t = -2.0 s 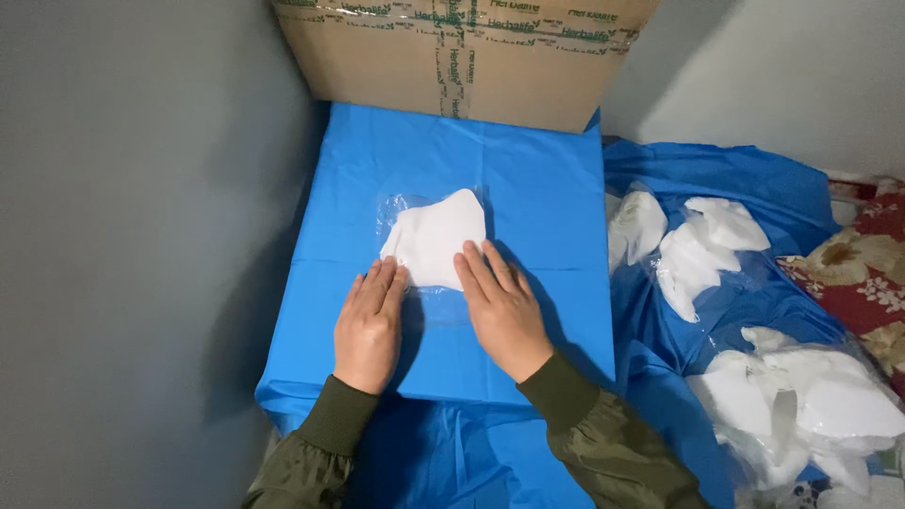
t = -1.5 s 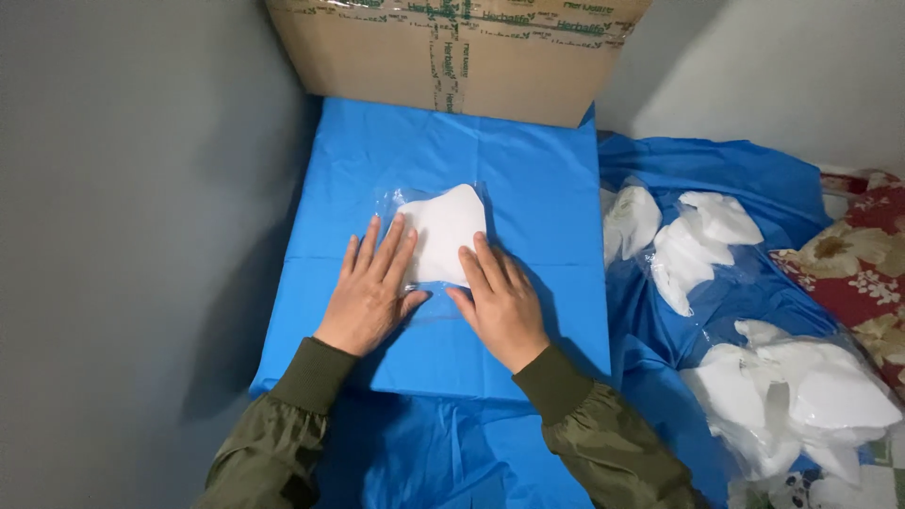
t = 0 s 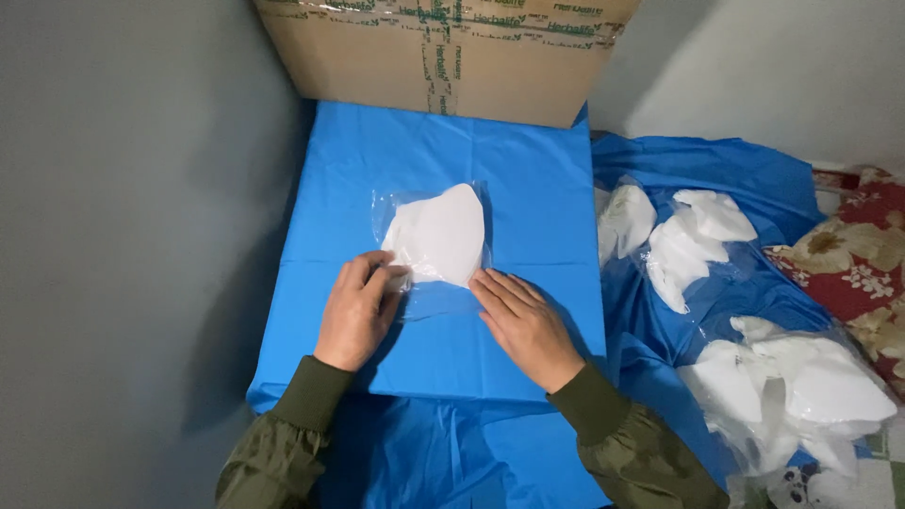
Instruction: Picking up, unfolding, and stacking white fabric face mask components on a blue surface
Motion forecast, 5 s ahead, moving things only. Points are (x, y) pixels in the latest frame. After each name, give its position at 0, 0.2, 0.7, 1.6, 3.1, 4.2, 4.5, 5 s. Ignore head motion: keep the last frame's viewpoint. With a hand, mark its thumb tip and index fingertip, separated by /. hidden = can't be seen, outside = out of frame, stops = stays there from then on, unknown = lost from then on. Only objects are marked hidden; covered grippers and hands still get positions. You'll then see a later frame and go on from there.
clear bag packed with white masks: (434, 238) (435, 239) (432, 239) (451, 291) (771, 385) hidden hidden (786, 368)
stack of white masks: (715, 216) (715, 216) (715, 216) (715, 216) (715, 216) (715, 216) (762, 239) (726, 234)
clear plastic bag: (715, 219) (715, 219) (715, 219) (715, 219) (715, 219) (715, 219) (762, 242) (732, 239)
left hand: (395, 293)/(403, 273) (393, 291)/(398, 284) (409, 290)/(400, 284) (424, 330)/(425, 309) (404, 311)/(391, 275) (431, 367)/(396, 312) (434, 370)/(400, 315) (433, 350)/(402, 299)
right hand: (482, 313)/(468, 285) (487, 300)/(474, 288) (485, 269)/(480, 273) (512, 283)/(521, 250) (745, 406)/(752, 386) (719, 253)/(760, 235) (737, 261)/(737, 268) (744, 261)/(747, 268)

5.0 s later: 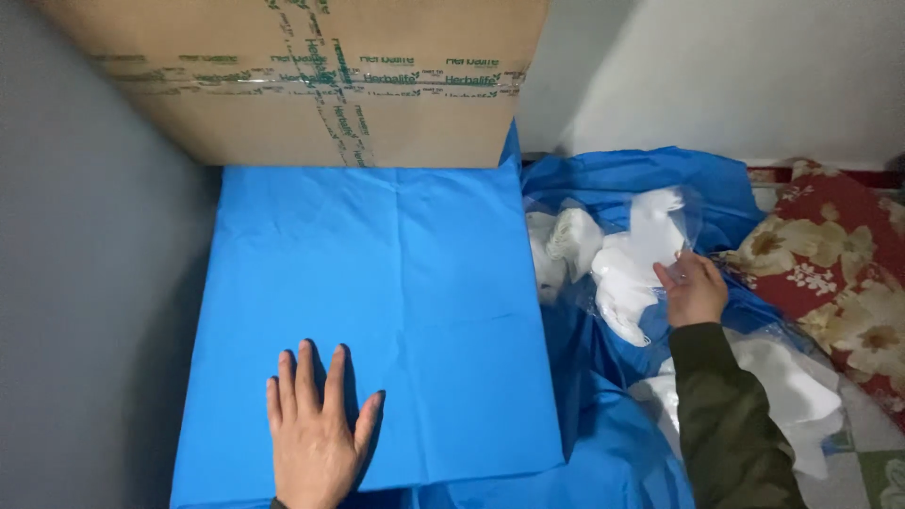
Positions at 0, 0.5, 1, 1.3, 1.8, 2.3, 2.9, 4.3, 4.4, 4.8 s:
stack of white masks: (658, 230) (432, 312) (399, 302) (400, 312) (400, 312) (400, 312) (400, 312) (412, 308) (407, 308) (390, 318)
clear plastic bag: (663, 235) (432, 319) (408, 320) (408, 330) (408, 330) (408, 330) (408, 330) (436, 263) (420, 252) (303, 238)
clear bag packed with white masks: (622, 287) (622, 287) (609, 243) (615, 247) (591, 267) (551, 308) (532, 310) stops
left hand: (379, 396)/(339, 349) (327, 367)/(361, 330) (364, 362)/(341, 322) (360, 370)/(347, 331) (363, 376)/(345, 335) (364, 378)/(348, 340) (364, 374)/(336, 335) (379, 267)/(377, 259) (361, 256)/(359, 251) (240, 178)/(158, 157)
right hand: (681, 253)/(685, 259) (475, 361)/(474, 360) (575, 284)/(616, 238) (574, 285)/(612, 240) (580, 293)/(575, 265) (524, 304)/(525, 279) (558, 326)/(551, 305) (415, 327)/(440, 277) (415, 327)/(442, 277) (422, 317)/(450, 271)

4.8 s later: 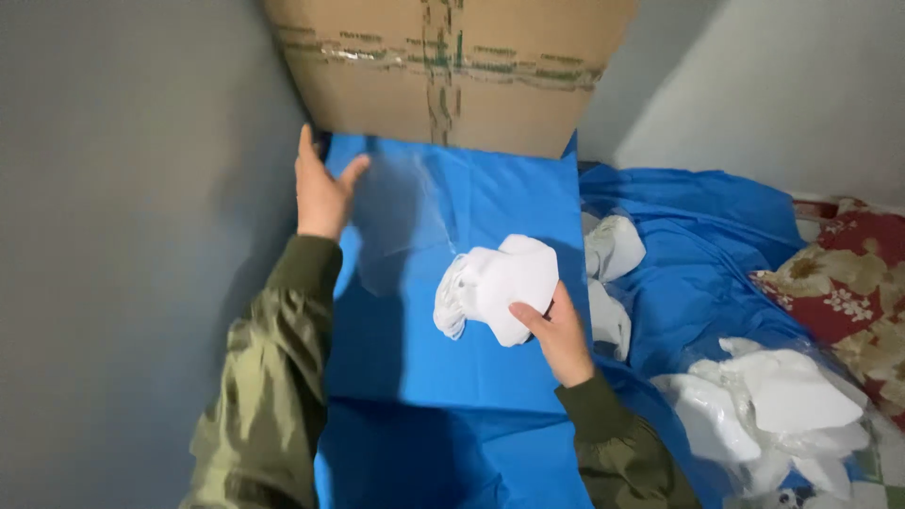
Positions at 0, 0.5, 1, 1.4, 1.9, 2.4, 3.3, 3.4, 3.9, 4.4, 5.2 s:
stack of white masks: (498, 288) (525, 244) (531, 212) stops
clear plastic bag: (400, 219) (383, 209) (396, 197) (375, 190) stops
white face mask: hidden hidden hidden hidden (544, 196) (509, 247) (473, 276) (476, 276) (478, 275) (478, 275) hidden
white face mask: hidden hidden hidden hidden hidden hidden hidden hidden (549, 196) (545, 193) (473, 270)
left hand: (366, 158)/(304, 131) (415, 261)/(403, 240) (406, 256)/(386, 238) (407, 252)/(372, 230) (403, 255)/(379, 229) (422, 258)/(400, 219) (415, 281)/(422, 266) (423, 283)/(422, 263) (420, 267)/(417, 259) (418, 268)/(418, 258) (424, 278)/(422, 253)
right hand: (506, 301)/(531, 266) (545, 240)/(569, 206) (555, 206)/(576, 182) (558, 208)/(579, 183) (571, 204)/(579, 184) (551, 253)/(547, 242) (510, 288)/(495, 274) (508, 286)/(498, 272) (561, 214)/(589, 183) (559, 219)/(579, 184) (509, 282)/(509, 251)

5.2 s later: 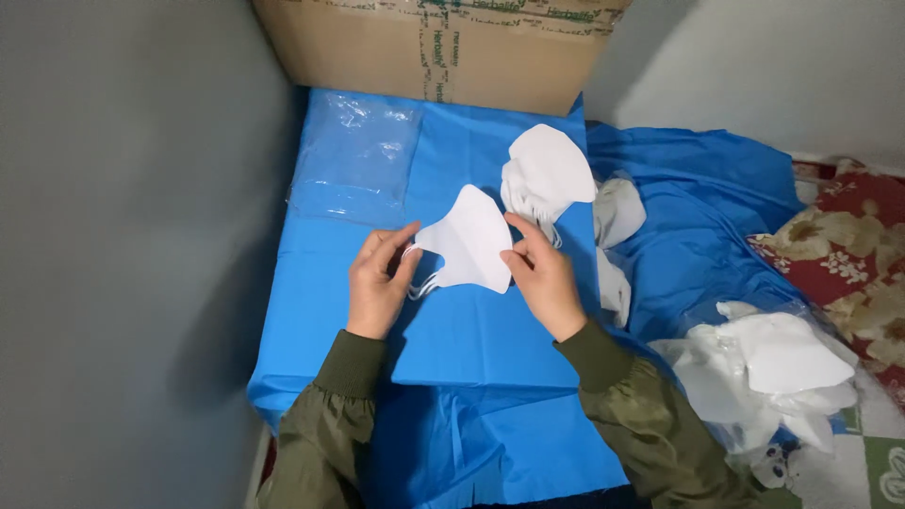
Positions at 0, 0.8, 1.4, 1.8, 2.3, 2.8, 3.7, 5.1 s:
white face mask: hidden hidden (550, 163) (548, 159) (543, 149) (475, 237) (479, 247) (479, 247)
left hand: (417, 251)/(414, 224) (404, 251)/(411, 245) (407, 240)/(405, 231) (402, 239)/(405, 229) (415, 240)/(409, 222) (421, 253)/(416, 223) (420, 249)/(410, 232) (412, 241)/(406, 227)
right hand: (509, 255)/(509, 220) (506, 260)/(499, 246) (565, 177)/(596, 145) (564, 182)/(588, 150) (578, 156)/(578, 156) (515, 253)/(521, 211) (525, 244)/(520, 231) (566, 188)/(587, 144)

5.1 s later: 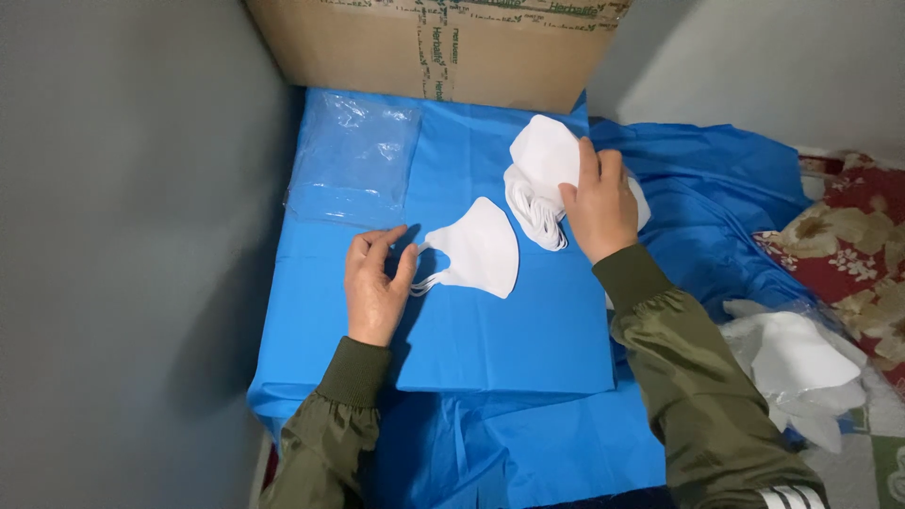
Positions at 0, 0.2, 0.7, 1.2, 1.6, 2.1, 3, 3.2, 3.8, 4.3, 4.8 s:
white face mask: (547, 154) (546, 154) (544, 160) (468, 229) (474, 250) (476, 252) (480, 252) (480, 252) (480, 252) hidden hidden
white face mask: hidden hidden hidden hidden hidden hidden (550, 156) (547, 155) (507, 179) (478, 241) (475, 249)
left hand: (409, 244)/(404, 229) (410, 244)/(404, 229) (412, 246)/(406, 230) (434, 265)/(396, 209) (415, 256)/(415, 231) (404, 258)/(410, 245) (414, 246)/(404, 234) (414, 246)/(406, 234) (424, 264)/(395, 204) (411, 250)/(410, 226) (408, 259)/(417, 244)
right hand: (568, 187)/(588, 142) (566, 187)/(580, 142) (576, 171)/(580, 161) (515, 243)/(512, 218) (515, 259)/(505, 229) (517, 264)/(503, 246) (564, 181)/(592, 145) (567, 183)/(592, 143) (551, 193)/(549, 184) (518, 259)/(518, 223) (511, 263)/(503, 243)

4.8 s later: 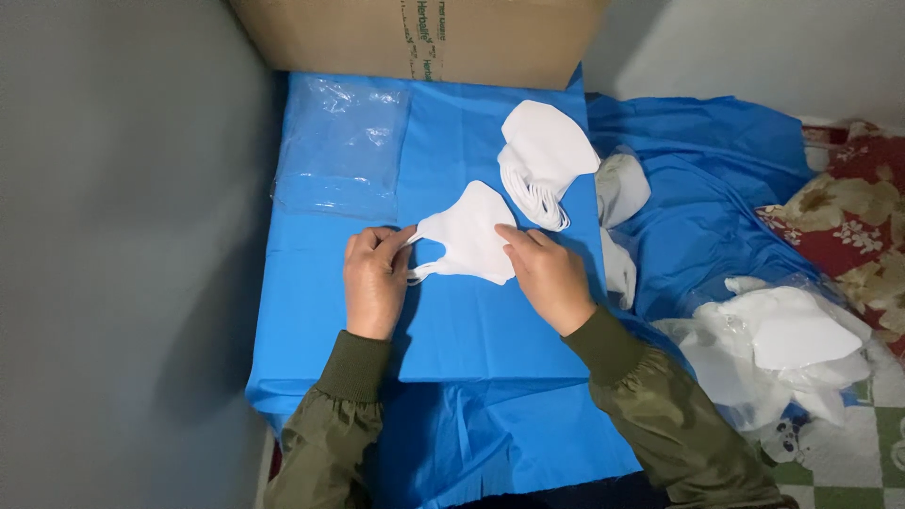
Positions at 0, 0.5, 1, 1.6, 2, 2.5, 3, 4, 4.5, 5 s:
white face mask: hidden hidden (546, 134) (541, 137) (468, 213) (475, 232) (475, 234) (477, 232) (477, 232) hidden
white face mask: hidden hidden hidden hidden hidden hidden hidden (543, 135) (531, 141) (474, 217)
left hand: (403, 248)/(411, 232) (410, 235)/(398, 218) (406, 232)/(398, 217) (418, 237)/(404, 212) (420, 246)/(389, 198) (415, 243)/(414, 219) (403, 246)/(414, 228) (412, 233)/(404, 214) (418, 237)/(408, 211) (406, 239)/(394, 202)
right hand: (509, 248)/(500, 228) (572, 184)/(574, 162) (560, 165)/(585, 118) (582, 139)/(577, 132) (511, 237)/(511, 191) (513, 247)/(508, 217) (512, 250)/(505, 231) (562, 160)/(584, 116) (566, 144)/(567, 136) (517, 235)/(521, 187)

